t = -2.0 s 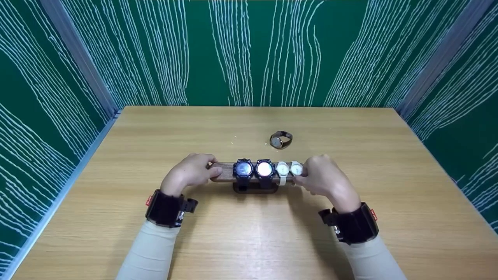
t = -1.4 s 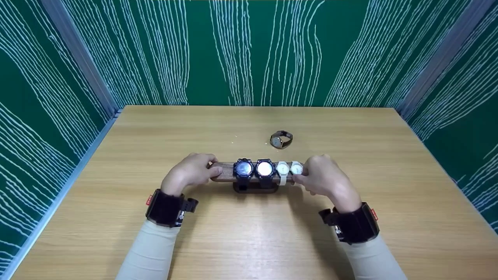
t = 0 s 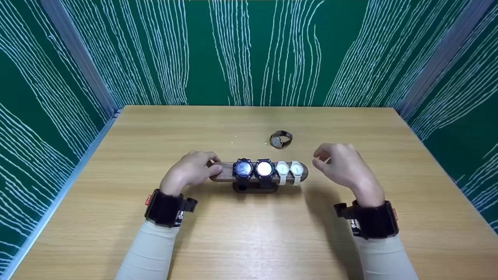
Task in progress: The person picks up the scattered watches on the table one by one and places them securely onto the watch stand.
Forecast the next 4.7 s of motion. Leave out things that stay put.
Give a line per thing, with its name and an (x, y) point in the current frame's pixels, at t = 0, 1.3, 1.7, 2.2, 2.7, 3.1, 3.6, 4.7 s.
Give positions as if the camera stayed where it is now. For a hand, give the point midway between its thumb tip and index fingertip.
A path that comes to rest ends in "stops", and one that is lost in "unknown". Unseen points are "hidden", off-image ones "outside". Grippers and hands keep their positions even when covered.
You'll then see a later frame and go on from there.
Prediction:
gold-rimmed watch with dark brown strap: (280, 140) (280, 140) (280, 140) (281, 141) (287, 151) (293, 138) (285, 144) (263, 162)
left hand: (232, 165) (243, 145) (244, 146) (244, 146) (244, 146) (243, 145) (248, 146) (268, 161)
right hand: (323, 158) (305, 140) (298, 141) (296, 147) (306, 156) (308, 143) (302, 151) (283, 168)

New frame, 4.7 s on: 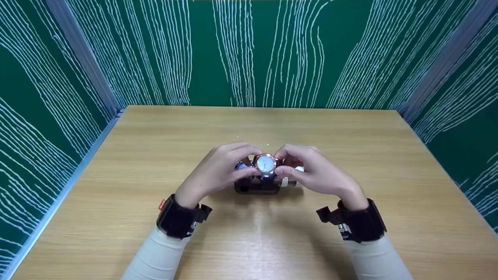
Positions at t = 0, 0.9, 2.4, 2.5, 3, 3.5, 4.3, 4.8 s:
gold-rimmed watch with dark brown strap: (265, 163) (265, 155) (264, 158) (263, 158) (239, 141) (227, 140) (222, 142) (221, 144)
left hand: (271, 162) (269, 158) (267, 160) (266, 158) (241, 140) (231, 137) (227, 139) (226, 143)
right hand: (285, 170) (283, 162) (281, 162) (281, 161) (314, 150) (315, 166) stops

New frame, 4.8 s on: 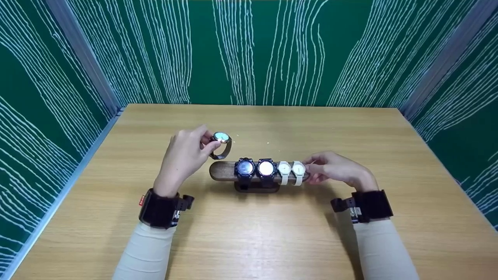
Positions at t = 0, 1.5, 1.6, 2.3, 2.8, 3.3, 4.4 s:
gold-rimmed watch with dark brown strap: (221, 142) (216, 166) (216, 166) (222, 168) (223, 168) stops
left hand: (226, 141) (224, 173) (225, 173) (233, 176) (234, 177) stops

